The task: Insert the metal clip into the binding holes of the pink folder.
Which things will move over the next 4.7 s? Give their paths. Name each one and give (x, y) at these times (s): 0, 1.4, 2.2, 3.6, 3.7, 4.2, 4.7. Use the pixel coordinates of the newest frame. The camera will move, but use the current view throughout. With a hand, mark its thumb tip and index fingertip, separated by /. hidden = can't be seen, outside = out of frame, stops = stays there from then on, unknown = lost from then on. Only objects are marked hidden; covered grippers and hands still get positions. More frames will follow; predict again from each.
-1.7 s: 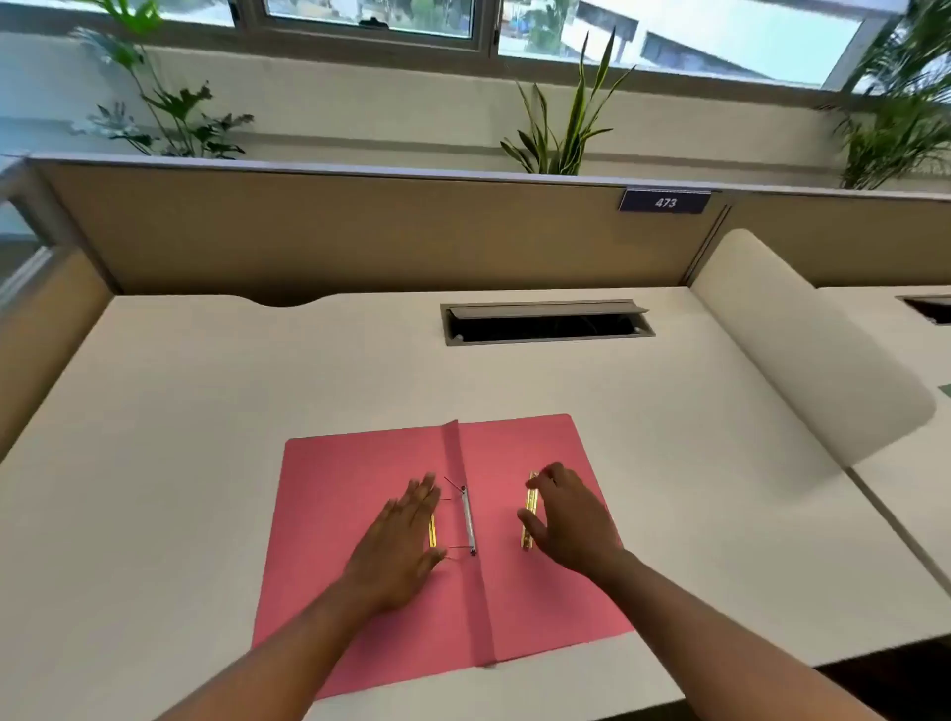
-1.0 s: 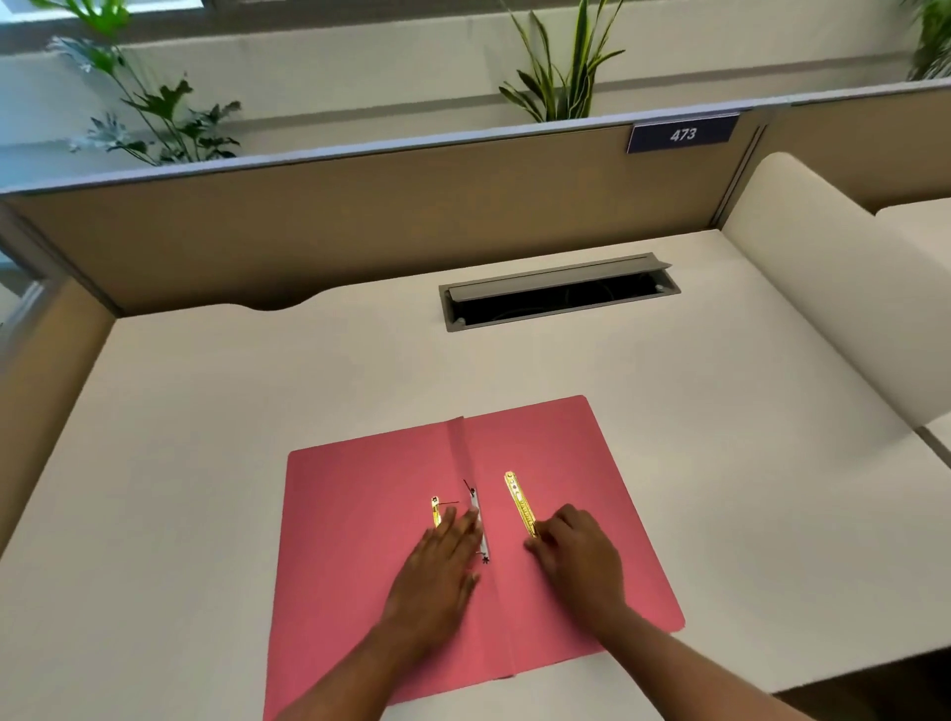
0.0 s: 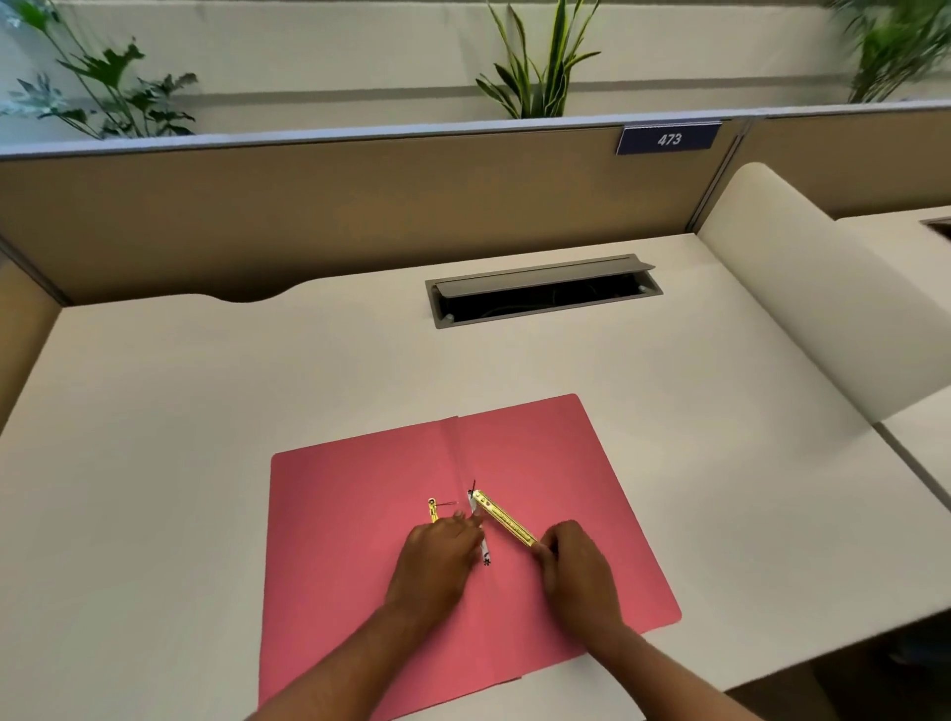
gold metal clip bar: (505, 519) (488, 515) (485, 523) (492, 521) (493, 520) (477, 535) (477, 535)
left hand: (472, 549)/(483, 531) (496, 565)/(494, 554) (468, 496)/(478, 485) (472, 497)/(478, 480) (461, 503)/(465, 481) (476, 538)/(481, 513) (478, 550)/(483, 533)
right hand: (540, 543)/(546, 551) (504, 567)/(501, 560) (500, 574)/(498, 569) (508, 573)/(508, 571) (510, 572)/(507, 570) (492, 576)/(491, 570) (503, 582)/(498, 574)

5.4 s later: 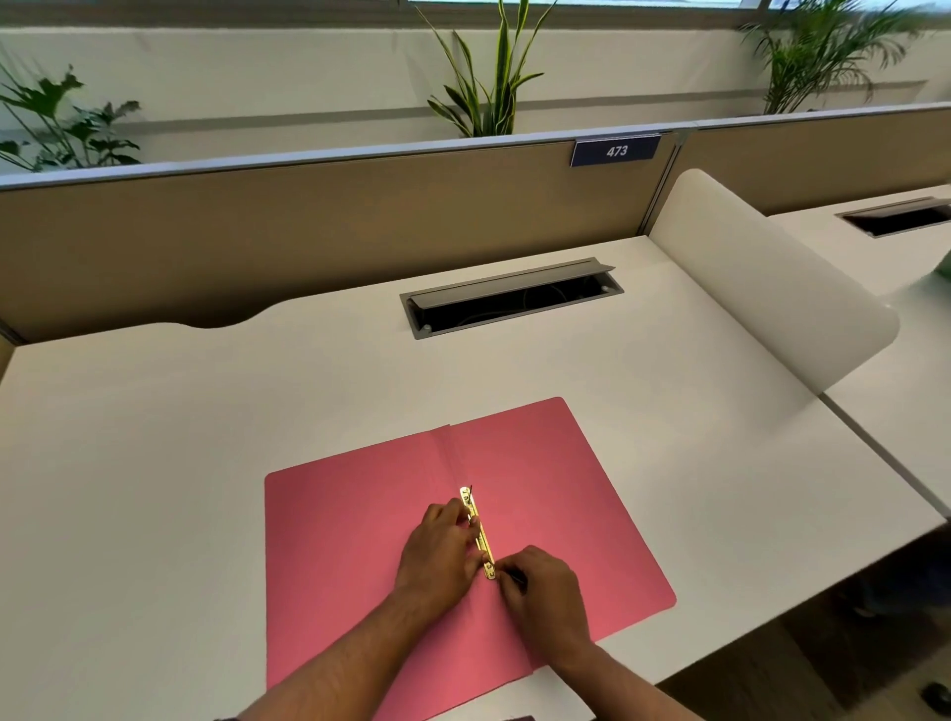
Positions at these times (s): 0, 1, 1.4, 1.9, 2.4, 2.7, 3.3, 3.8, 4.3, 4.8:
left hand: (487, 548)/(483, 526) (492, 552)/(477, 529) (483, 549)/(479, 530) (478, 561)/(479, 525) (478, 551)/(477, 503) (476, 552)/(478, 505) (477, 556)/(478, 510) (474, 554)/(478, 508) (482, 559)/(481, 515) (428, 575)/(407, 527)
right hand: (501, 576)/(495, 573) (490, 584)/(482, 572) (502, 586)/(499, 584) (510, 563)/(507, 567) (473, 500)/(465, 490) (474, 493)/(466, 487) (467, 488)/(465, 477) (475, 481)/(476, 478) (493, 501)/(488, 501) (504, 532)/(489, 502)

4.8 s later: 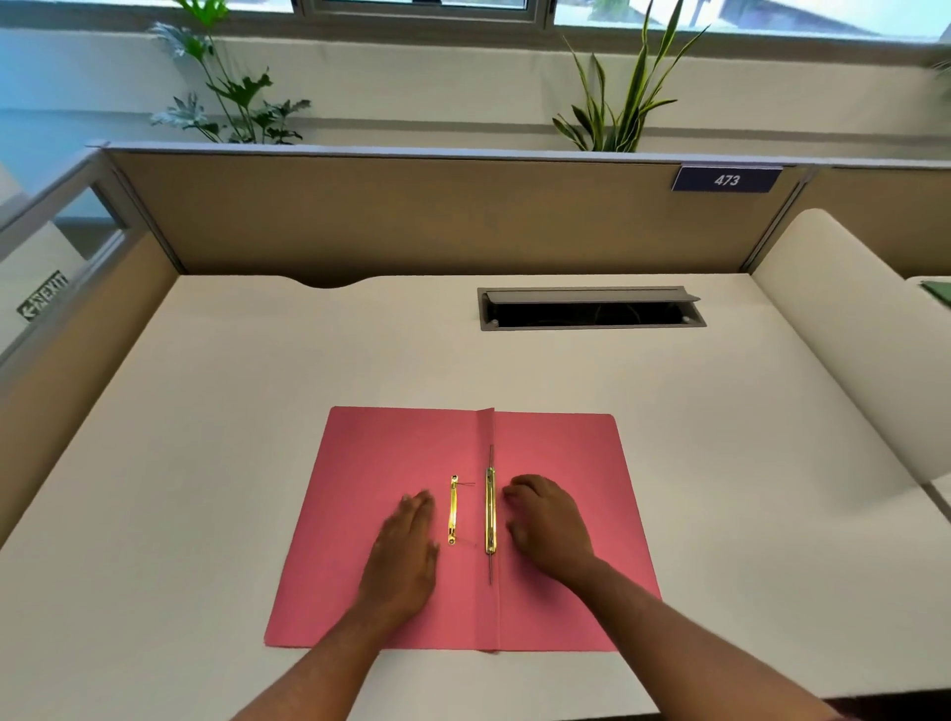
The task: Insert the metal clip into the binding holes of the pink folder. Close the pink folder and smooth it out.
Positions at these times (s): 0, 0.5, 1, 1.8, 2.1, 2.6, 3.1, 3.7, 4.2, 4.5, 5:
pink folder: (470, 523) (470, 523) (460, 513) (478, 503) (497, 498) (554, 489) (564, 501) stops
left hand: (433, 536)/(426, 489) (346, 564)/(299, 533) (320, 545)/(284, 533) (301, 451)/(345, 472) (351, 439)/(414, 462) (454, 465)/(491, 491) (528, 507)/(523, 508) (507, 565)/(506, 489) (510, 566)/(500, 468) (511, 568)/(498, 463) (513, 564)/(496, 460)
right hand: (514, 521)/(507, 491) (546, 560)/(571, 518) (532, 531)/(554, 488) (622, 511)/(632, 487) (635, 491)/(637, 480) (652, 484)/(639, 494) (659, 490)/(646, 492) (631, 512)/(619, 486) (527, 509)/(515, 476) (513, 477)/(499, 443) (491, 427)/(488, 398)

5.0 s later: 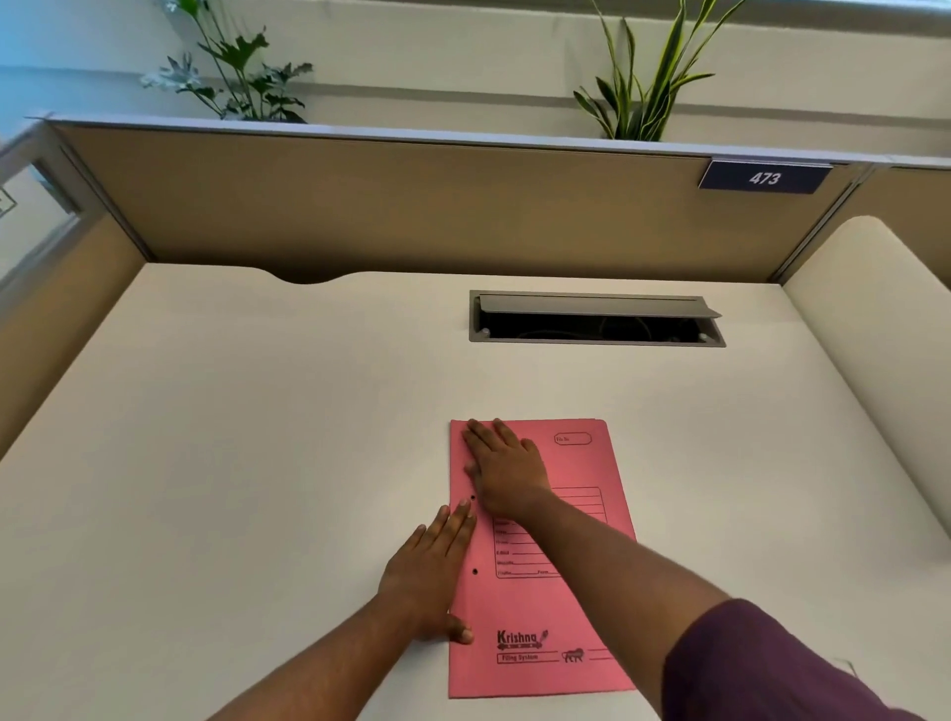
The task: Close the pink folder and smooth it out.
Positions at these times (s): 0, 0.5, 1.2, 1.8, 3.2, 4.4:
pink folder: (542, 550) (548, 553) (544, 554) (553, 562) (400, 412) (397, 338)
left hand: (479, 627)/(470, 505) (477, 630)/(472, 507) (488, 576)/(450, 544) (483, 568)/(467, 562) (331, 413)/(325, 411) (346, 341)/(331, 331)
right hand: (469, 461)/(469, 425) (490, 548)/(495, 495) (605, 574)/(639, 539) (636, 563)/(634, 546) (465, 422)/(462, 427) (446, 340)/(474, 362)

